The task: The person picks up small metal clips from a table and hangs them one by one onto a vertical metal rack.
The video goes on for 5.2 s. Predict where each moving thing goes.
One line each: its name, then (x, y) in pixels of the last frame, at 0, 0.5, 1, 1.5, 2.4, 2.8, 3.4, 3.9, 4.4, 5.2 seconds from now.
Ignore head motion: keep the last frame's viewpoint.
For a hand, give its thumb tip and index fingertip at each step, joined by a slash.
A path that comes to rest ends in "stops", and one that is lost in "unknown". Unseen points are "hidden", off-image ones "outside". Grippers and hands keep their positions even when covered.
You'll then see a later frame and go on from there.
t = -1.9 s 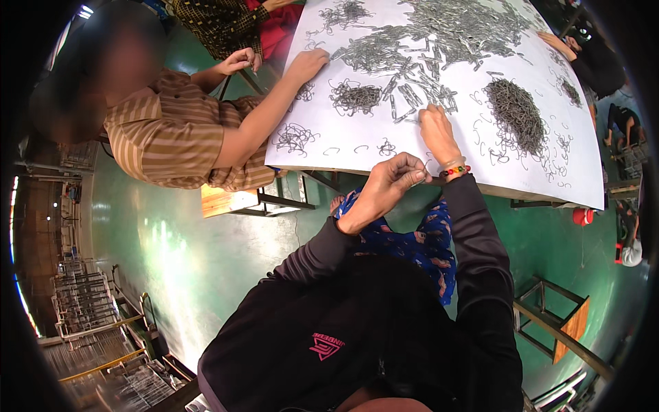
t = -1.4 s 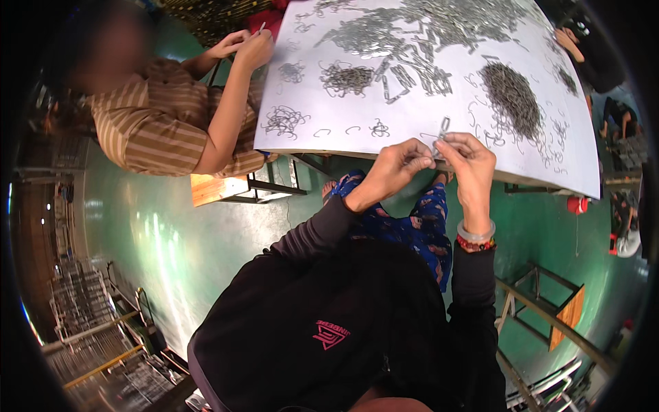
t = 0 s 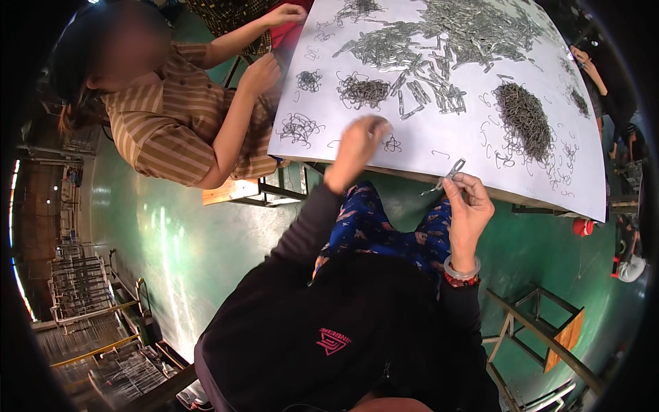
chain of metal clips and hooks: (443, 181) (451, 186) (449, 199) (463, 190) (437, 178) (453, 190) (460, 193) (463, 199) (468, 195) (457, 200)
flat silver metal clip: (455, 169) (460, 176) (455, 192) hidden hidden hidden hidden hidden hidden hidden
flat silver metal clip: hidden hidden hidden hidden (440, 167) (470, 174) (483, 170) (479, 182) (478, 179) (468, 187)
left hand: (386, 127)/(383, 121) (363, 75)/(361, 74) (456, 187)/(453, 182) (455, 194)/(455, 191) (438, 200)/(436, 193) (427, 174)/(426, 144) (364, 123)/(363, 119) (354, 107)/(346, 107) (350, 74)/(353, 65) (433, 131)/(432, 131)
right hand: (446, 180)/(453, 177) (450, 185)/(458, 184) (447, 202)/(454, 195) (477, 179)/(473, 169) (463, 167)/(465, 157) (469, 174)/(477, 166) (473, 185)/(481, 178) (468, 198)/(475, 191) (469, 194)/(476, 185) (459, 199)/(466, 192)

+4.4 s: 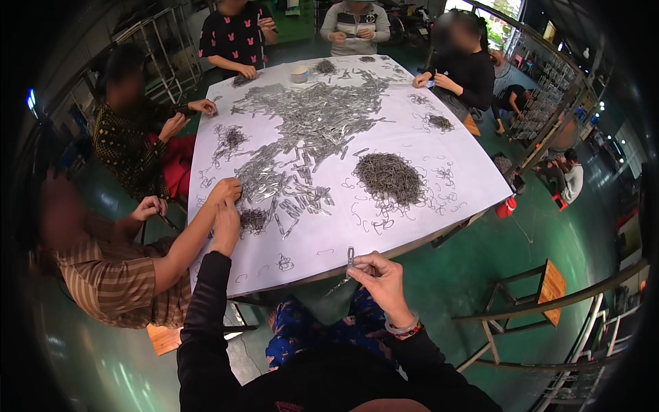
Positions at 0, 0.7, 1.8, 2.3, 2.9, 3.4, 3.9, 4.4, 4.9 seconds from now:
chain of metal clips and hooks: (348, 272) (345, 279) (337, 275) (338, 265) (335, 270) (339, 269) (333, 289) (326, 279) (333, 273)
flat silver metal clip: hidden hidden (322, 194) (340, 237) (344, 245) (342, 254) (338, 265) hidden hidden
left hand: (232, 213)/(231, 204) (300, 238)/(301, 238) (330, 278)/(331, 275) (331, 271)/(330, 269) (310, 267)/(301, 254) (233, 222)/(230, 220) (268, 224)/(269, 225) (323, 265)/(323, 263) (328, 275)/(326, 274)
right hand: (348, 271)/(351, 261) (346, 278)/(349, 270) (324, 208)/(323, 207) (338, 253)/(340, 245) (339, 262)/(341, 255) (339, 270)/(343, 265) (335, 279)/(339, 274) (330, 280)/(332, 274) (333, 194)/(335, 195)

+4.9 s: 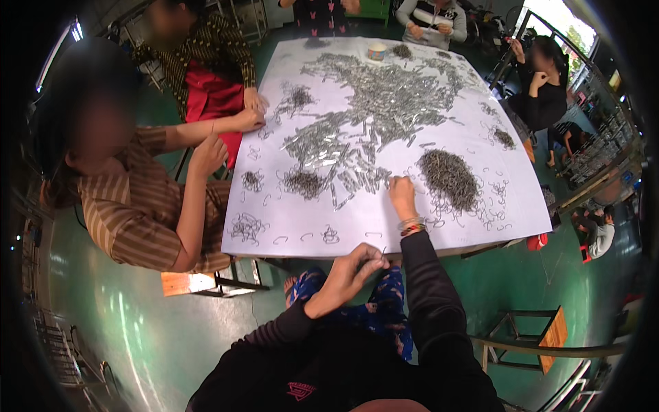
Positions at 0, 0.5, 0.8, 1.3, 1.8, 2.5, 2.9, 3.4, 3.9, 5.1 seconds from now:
chain of metal clips and hooks: (385, 262) (381, 256) (384, 248) (386, 239) (383, 247) (377, 258) (370, 267) (371, 258) (378, 250) (371, 261)
flat silver metal clip: (392, 179) (381, 193) (388, 189) (395, 212) (402, 222) (399, 227) (384, 244) hidden hidden hidden
flat silver metal clip: hidden hidden (367, 204) (367, 204) (367, 204) (367, 204) (367, 204) (367, 204) (369, 203) (394, 226)
left hand: (380, 262)/(377, 260) (379, 255)/(377, 252) (381, 249)/(379, 246) (380, 250)/(378, 243) (308, 199)/(307, 193) (304, 170)/(300, 167) (355, 216)/(356, 215) (375, 246)/(374, 245) (375, 251)/(373, 248) (308, 197)/(306, 195)
right hand: (392, 181)/(393, 183) (378, 202)/(383, 199) (385, 200)/(388, 197) (391, 230)/(394, 221) (392, 238)/(396, 230) (391, 244)/(395, 236) (379, 258)/(382, 251) (383, 257)/(384, 249) (371, 208)/(372, 206) (390, 240)/(395, 231)

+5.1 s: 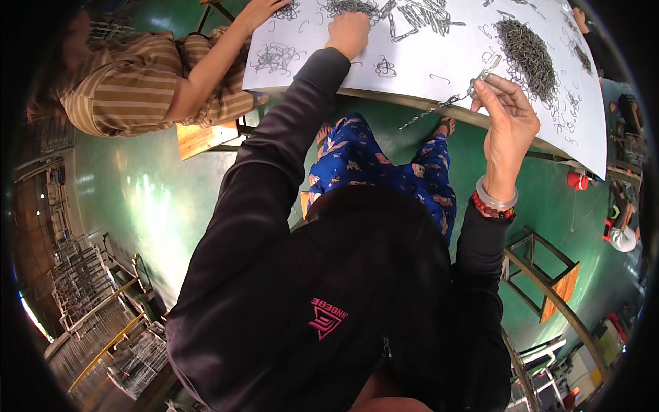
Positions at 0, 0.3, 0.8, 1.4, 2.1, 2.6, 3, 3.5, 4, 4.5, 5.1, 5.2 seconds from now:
chain of metal clips and hooks: (448, 103) (463, 107) (481, 114) (600, 280) (547, 411) outside hidden hidden hidden hidden hidden hidden
long silver metal clip: hidden hidden hidden hidden hidden hidden hidden hidden hidden (420, 40) (451, 75) (444, 74)
thin wire hook: hidden hidden hidden hidden hidden hidden hidden hidden hidden (343, 2) (396, 29) (426, 43)
left hand: (360, 26)/(357, 24) (418, 29)/(415, 25) (511, 83)/(506, 77) (590, 210)/(605, 202) (469, 121)/(469, 122) (463, 116)/(464, 118) (461, 122)/(462, 122) (440, 125)/(431, 117) (352, 27)/(348, 24) (335, 14)/(337, 11) (397, 32)/(395, 34) (420, 45)/(416, 45)
right hand: (478, 83)/(485, 76) (481, 91)/(488, 77) (491, 110)/(500, 97) (619, 301)/(626, 303) unknown

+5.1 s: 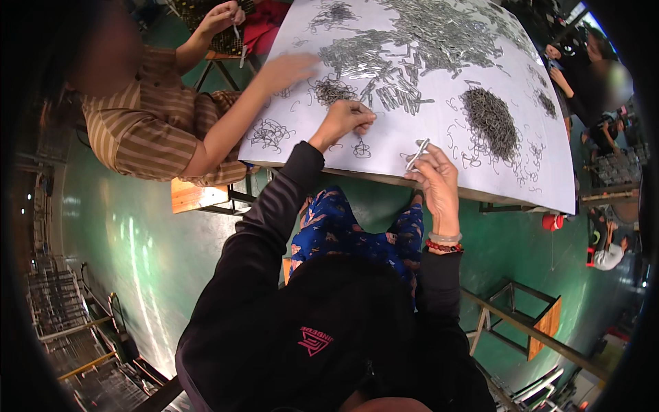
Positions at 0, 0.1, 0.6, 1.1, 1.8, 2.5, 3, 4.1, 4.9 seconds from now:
long silver metal clip: (417, 156) (410, 154) hidden hidden hidden hidden hidden hidden (358, 340)
thin wire hook: (373, 113) (398, 126) (367, 140) (365, 166) (464, 217) (496, 249) hidden hidden hidden
left hand: (373, 116)/(372, 118) (392, 129)/(389, 128) (367, 139)/(365, 138) (364, 177)/(363, 174) (461, 221)/(460, 219) (496, 254)/(494, 252) (476, 252)/(475, 251) (451, 265)/(448, 264) (451, 217)/(450, 216)
right hand: (419, 158)/(420, 145) (414, 161)/(413, 152) (390, 178)/(395, 166) (536, 310)/(541, 306) (485, 326)/(491, 327) (466, 291)/(466, 292) (453, 284)/(451, 280) (437, 323)/(422, 328) (355, 340)/(344, 341)

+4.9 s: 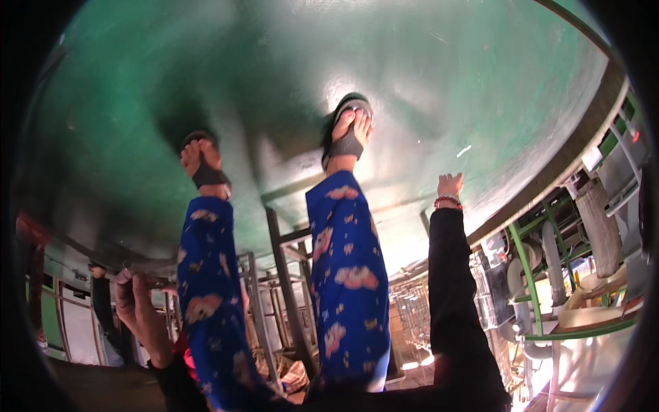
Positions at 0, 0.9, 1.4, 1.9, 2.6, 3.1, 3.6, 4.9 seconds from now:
long silver metal clip: (463, 150) (462, 151) (289, 298) hidden outside hidden hidden hidden
left hand: (133, 278)/(132, 272) (127, 295)/(128, 291) outside unknown
right hand: (461, 171)/(456, 174) (459, 145)/(458, 150) (293, 279)/(289, 262) outside outside outside outside outside

